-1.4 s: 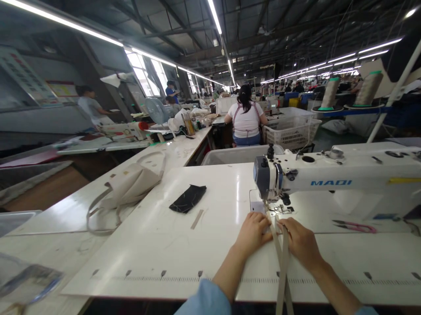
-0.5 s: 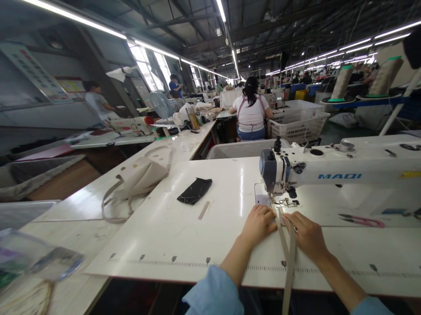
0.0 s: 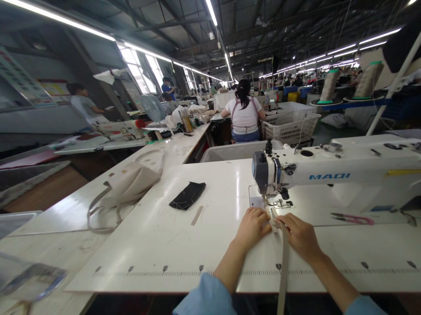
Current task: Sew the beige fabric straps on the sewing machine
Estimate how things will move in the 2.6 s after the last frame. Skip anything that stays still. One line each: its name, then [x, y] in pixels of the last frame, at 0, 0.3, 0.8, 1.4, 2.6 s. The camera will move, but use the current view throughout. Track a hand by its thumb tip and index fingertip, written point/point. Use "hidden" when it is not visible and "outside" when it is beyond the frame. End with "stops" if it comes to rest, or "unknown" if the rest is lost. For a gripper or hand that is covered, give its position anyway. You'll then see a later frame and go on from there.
beige fabric strap: [285, 256] [285, 257] [284, 255] [279, 251] [275, 239]
left hand: [272, 226]/[271, 221] [275, 229]/[272, 222] [266, 217]/[270, 211] [265, 218]/[270, 210] [267, 231]/[267, 223]
right hand: [279, 224]/[277, 223] [280, 224]/[277, 223] [277, 225]/[274, 224] [273, 221]/[270, 220] [269, 231]/[267, 229]

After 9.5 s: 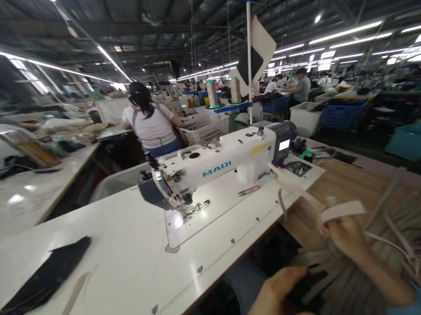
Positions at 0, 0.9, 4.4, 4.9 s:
bunch of beige fabric straps: [324, 210] [235, 268] [259, 261] [224, 275]
left hand: outside/[302, 268] [222, 239]/[232, 229] [254, 244]/[262, 238] [217, 259]/[235, 258]

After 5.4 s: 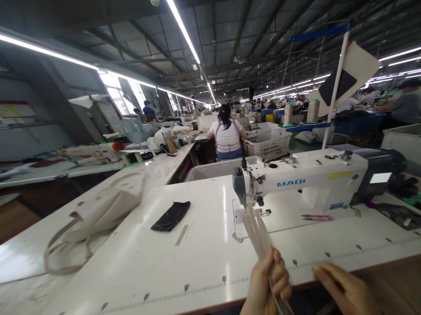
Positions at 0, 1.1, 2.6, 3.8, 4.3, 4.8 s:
bunch of beige fabric straps: [268, 258] [264, 262] [264, 261] [247, 226] [247, 228] [248, 231]
left hand: [276, 250]/[282, 266] [257, 225]/[254, 230] [246, 230]/[253, 221] [240, 219]/[238, 208] unknown
right hand: [314, 278]/[309, 276] [265, 244]/[262, 244] [262, 241]/[255, 241] [251, 231]/[253, 234] unknown

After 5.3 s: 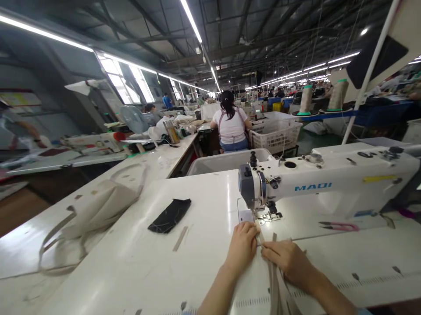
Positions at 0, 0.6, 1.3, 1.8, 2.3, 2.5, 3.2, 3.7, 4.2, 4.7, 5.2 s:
bunch of beige fabric straps: [275, 277] [269, 271] [261, 254] [268, 271] [279, 283] [279, 284] [279, 285] [278, 284] [280, 286] [288, 288] [294, 285]
left hand: [252, 240]/[262, 233] [252, 244]/[261, 238] [250, 248]/[259, 241] [250, 244]/[259, 239] [254, 243]/[262, 238] stops
right hand: [270, 256]/[263, 255] [271, 262]/[261, 259] [266, 263]/[260, 261] [266, 264]/[260, 260] [268, 264]/[263, 259] [269, 264]/[264, 260] [268, 264]/[263, 259] [269, 264]/[263, 259] [270, 263]/[263, 257] [274, 261]/[267, 256] [282, 250]/[277, 243]

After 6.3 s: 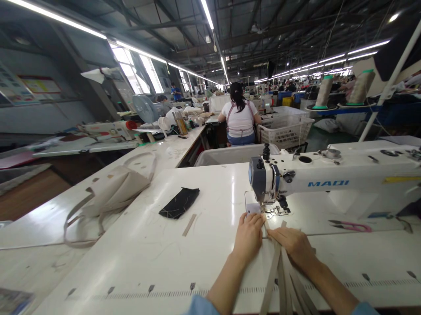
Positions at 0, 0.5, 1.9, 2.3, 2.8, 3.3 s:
bunch of beige fabric straps: [282, 267] [280, 264] [267, 243] [266, 243] [266, 243] [270, 249]
left hand: [258, 230]/[268, 219] [257, 231]/[268, 219] [254, 230]/[262, 229] stops
right hand: [276, 237]/[268, 233] [274, 236]/[268, 234] [263, 241]/[265, 242] stops

